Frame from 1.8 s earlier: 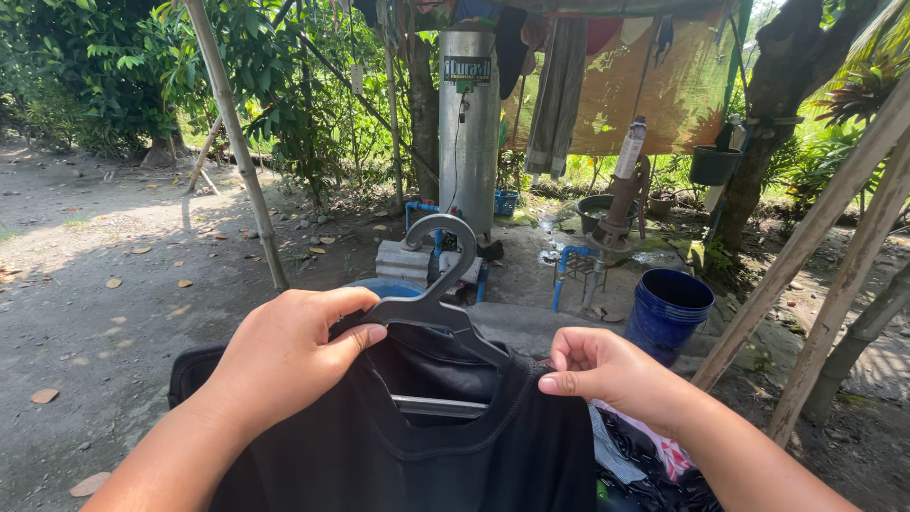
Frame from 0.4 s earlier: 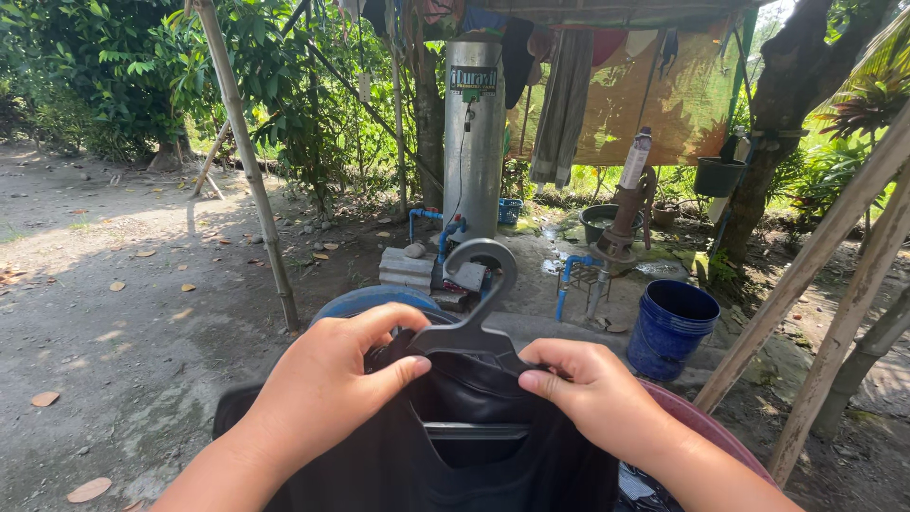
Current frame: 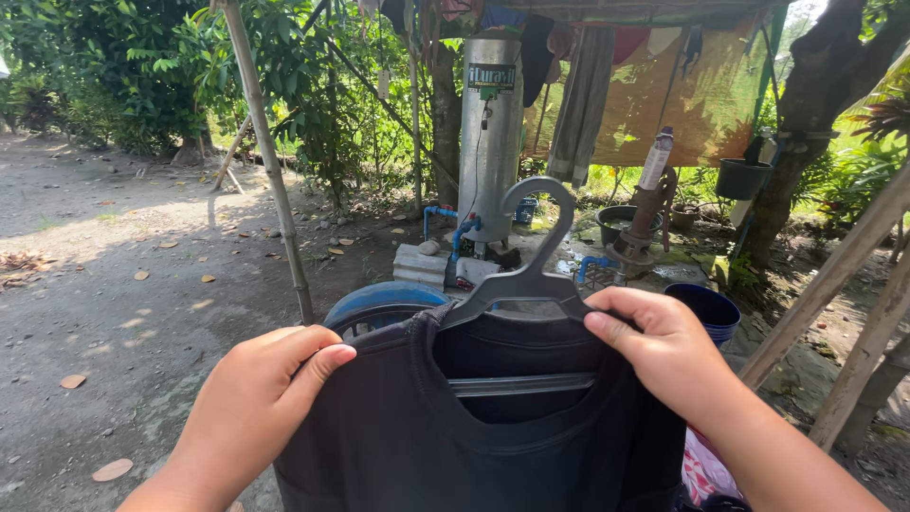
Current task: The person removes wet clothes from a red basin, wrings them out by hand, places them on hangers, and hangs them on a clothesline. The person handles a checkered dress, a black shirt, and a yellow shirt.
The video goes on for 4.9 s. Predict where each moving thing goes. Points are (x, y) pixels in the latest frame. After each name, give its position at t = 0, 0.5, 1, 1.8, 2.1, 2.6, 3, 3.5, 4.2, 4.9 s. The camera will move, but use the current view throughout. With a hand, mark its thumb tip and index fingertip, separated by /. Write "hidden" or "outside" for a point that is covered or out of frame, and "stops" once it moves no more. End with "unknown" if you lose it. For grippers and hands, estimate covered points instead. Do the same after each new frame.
black T-shirt: (476, 462) (459, 448) (475, 440) (434, 414) (431, 393) (429, 360) (432, 352) (432, 367) (447, 404) outside
black plastic hanger: (526, 284) (537, 276) (489, 268) (457, 245) (445, 220) (453, 190) (457, 196) (450, 214) (464, 255) (595, 341)
left hand: (352, 353)/(340, 346) (312, 301)/(281, 334) (412, 321)/(393, 301) (382, 277)/(367, 267) (377, 255)/(366, 247) (393, 222)/(382, 213) (403, 223)/(391, 215) (397, 243)/(389, 234) (411, 287)/(399, 267) (584, 365)/(602, 365)
right hand: (588, 320)/(581, 311) (598, 316)/(583, 309) (555, 300)/(547, 293) (546, 314)/(554, 297) (535, 275)/(540, 261) (532, 237)/(539, 222) (530, 241)/(535, 238) (509, 259)/(531, 250) (525, 298)/(533, 295) (670, 419)/(681, 400)

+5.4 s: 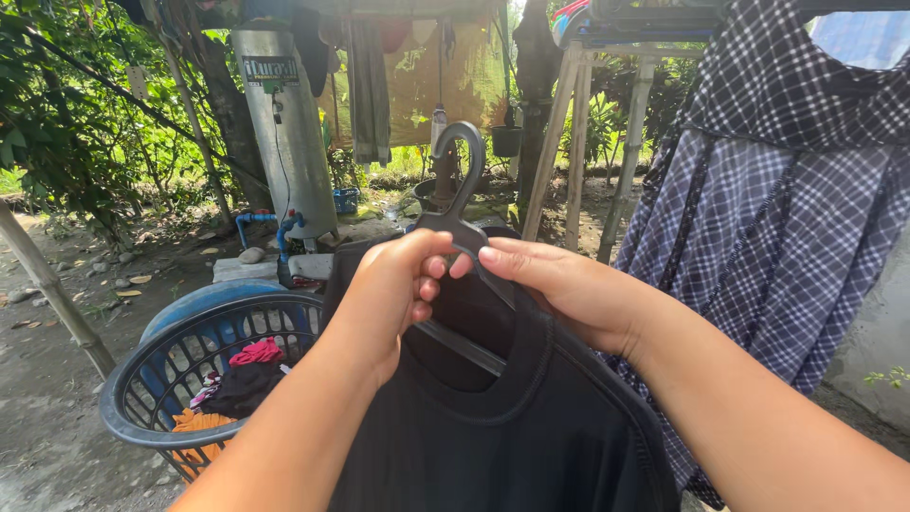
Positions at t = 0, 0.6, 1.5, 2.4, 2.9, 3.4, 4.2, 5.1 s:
black T-shirt: (476, 434) (427, 416) (720, 221) (768, 182) (764, 203) (783, 202) (783, 202) hidden
black plastic hanger: (452, 232) (490, 184) outside outside outside outside hidden hidden
left hand: (442, 235)/(450, 256) (421, 193)/(453, 232) (652, 38)/(659, 52) outside outside/(696, 31) (602, 178)/(587, 170) outside/(441, 509) (360, 424)/(359, 441)
right hand: (493, 252)/(469, 265) (477, 190)/(477, 211) outside outside outside (698, 203)/(723, 184) outside (390, 446)/(387, 446)

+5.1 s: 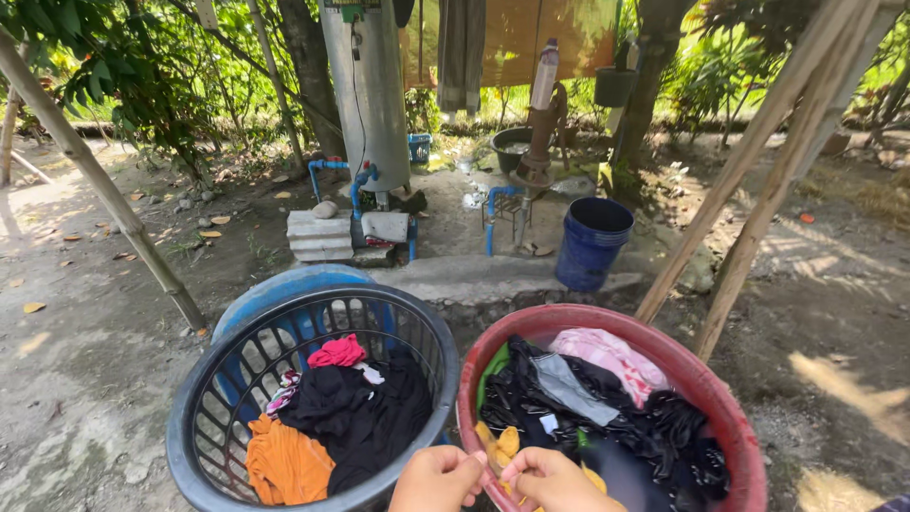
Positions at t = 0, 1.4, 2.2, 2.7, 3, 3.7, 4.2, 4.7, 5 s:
yellow shirt: (505, 452) (564, 478) (558, 472) (565, 490) (568, 478) (574, 434) (583, 456) (577, 477) (579, 481)
wet black garment with gray patches: (569, 405) (569, 405) (564, 364) (559, 364) (556, 362) (563, 341) stops
left hand: (481, 460)/(478, 478) (519, 436)/(507, 449) (514, 436)/(511, 444) (528, 457)/(526, 469) (550, 448)/(541, 457) (549, 438)/(542, 424) (548, 413)/(539, 408) (547, 482)/(547, 465) (541, 481)/(548, 470)
right hand: (514, 484)/(507, 480) outside/(548, 499) outside/(543, 508) (607, 370)/(617, 360) (636, 343)/(644, 331) (592, 354)/(582, 355) (626, 431)/(638, 428) (600, 495)/(590, 462) (606, 492)/(601, 461)

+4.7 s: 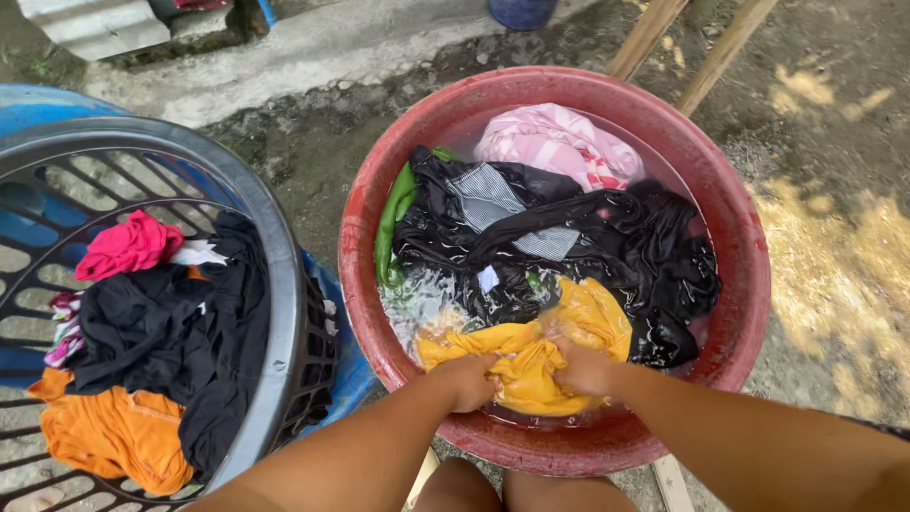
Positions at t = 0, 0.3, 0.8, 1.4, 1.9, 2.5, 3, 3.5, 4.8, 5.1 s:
yellow shirt: (529, 363) (532, 366) (543, 382) (572, 381) hidden (607, 257) (542, 233) (608, 224) (542, 202) (534, 248)
left hand: (491, 386)/(493, 357) (485, 380)/(494, 359) (468, 345)/(464, 346) (485, 326)/(490, 285) (547, 330)/(470, 237) (476, 242)/(481, 234) outside outside outside outside
right hand: (556, 379)/(545, 335) (564, 379)/(559, 334) (598, 348)/(591, 334) (619, 265)/(582, 234) unknown

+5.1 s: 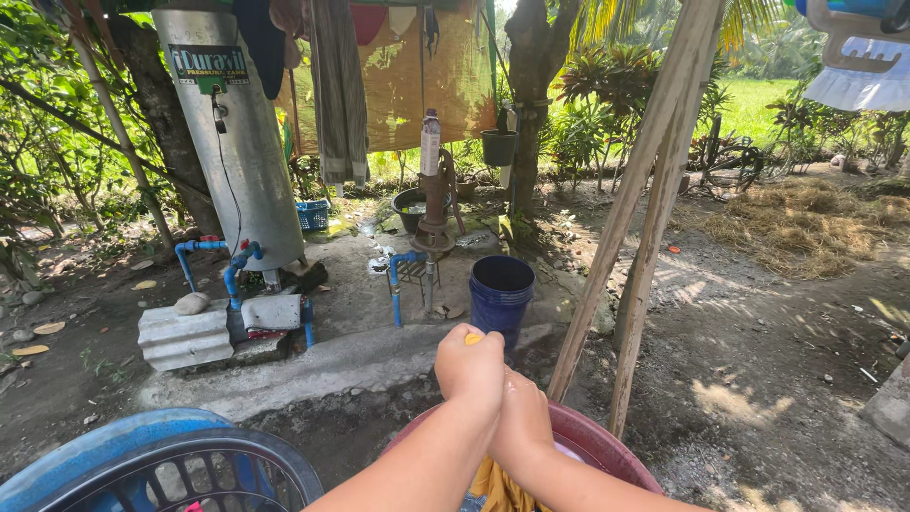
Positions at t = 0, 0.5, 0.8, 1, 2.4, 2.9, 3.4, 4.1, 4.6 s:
yellow shirt: (498, 476) (536, 391) (511, 382) (493, 386) (488, 349) (476, 362) (483, 375) (485, 391) (468, 393)
left hand: (502, 332)/(491, 345) (557, 475)/(490, 403) (536, 396)/(504, 358) (521, 401)/(521, 373) (511, 291)/(502, 298) (474, 317)/(454, 310) (501, 337)/(498, 361) (460, 353)/(480, 354) (426, 335)/(442, 327)
right hand: (471, 396)/(482, 380) (514, 368)/(519, 361) (491, 348)/(494, 335) (476, 366)/(472, 333) (469, 382)/(457, 358) (467, 388)/(476, 381) (484, 386)/(499, 351) (543, 377)/(509, 372) (521, 363)/(479, 355)

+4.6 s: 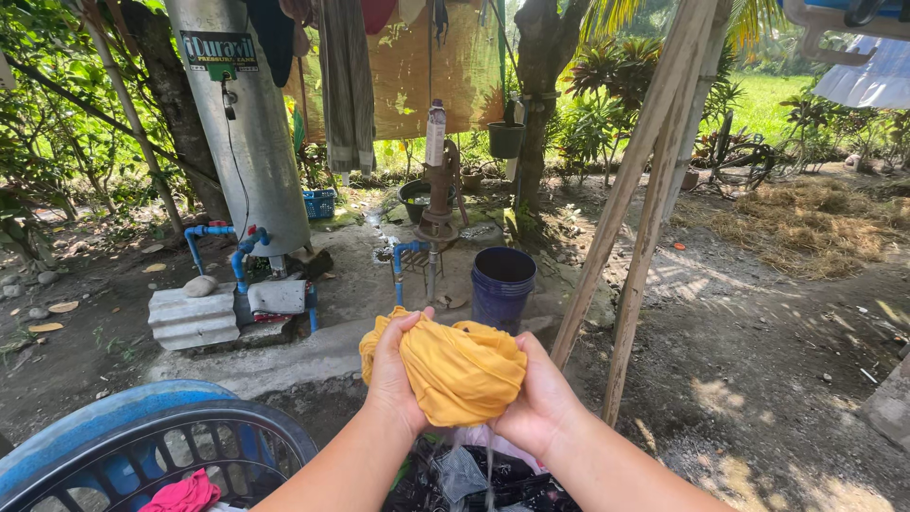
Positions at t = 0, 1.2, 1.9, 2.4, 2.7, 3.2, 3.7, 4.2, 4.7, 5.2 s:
yellow shirt: (455, 370) (438, 330) (454, 321) (519, 303) (532, 330) (543, 356) (539, 344) (471, 323) (449, 346) (425, 382)
left hand: (416, 314)/(433, 307) (410, 291)/(443, 294) (493, 316)/(490, 321) (514, 341)/(500, 328) (515, 360)/(509, 335) (516, 387)/(511, 361) (525, 377)/(515, 349) (494, 300)/(495, 296) (442, 264)/(460, 272) (353, 251)/(407, 271)
right hand: (507, 342)/(467, 334) (457, 298)/(465, 278) (420, 394)/(416, 377) (456, 408)/(455, 393) (473, 423)/(465, 403) (484, 451)/(468, 426) (491, 471)/(477, 436) (480, 391)/(487, 386) (513, 412)/(505, 378) (469, 405)/(442, 339)

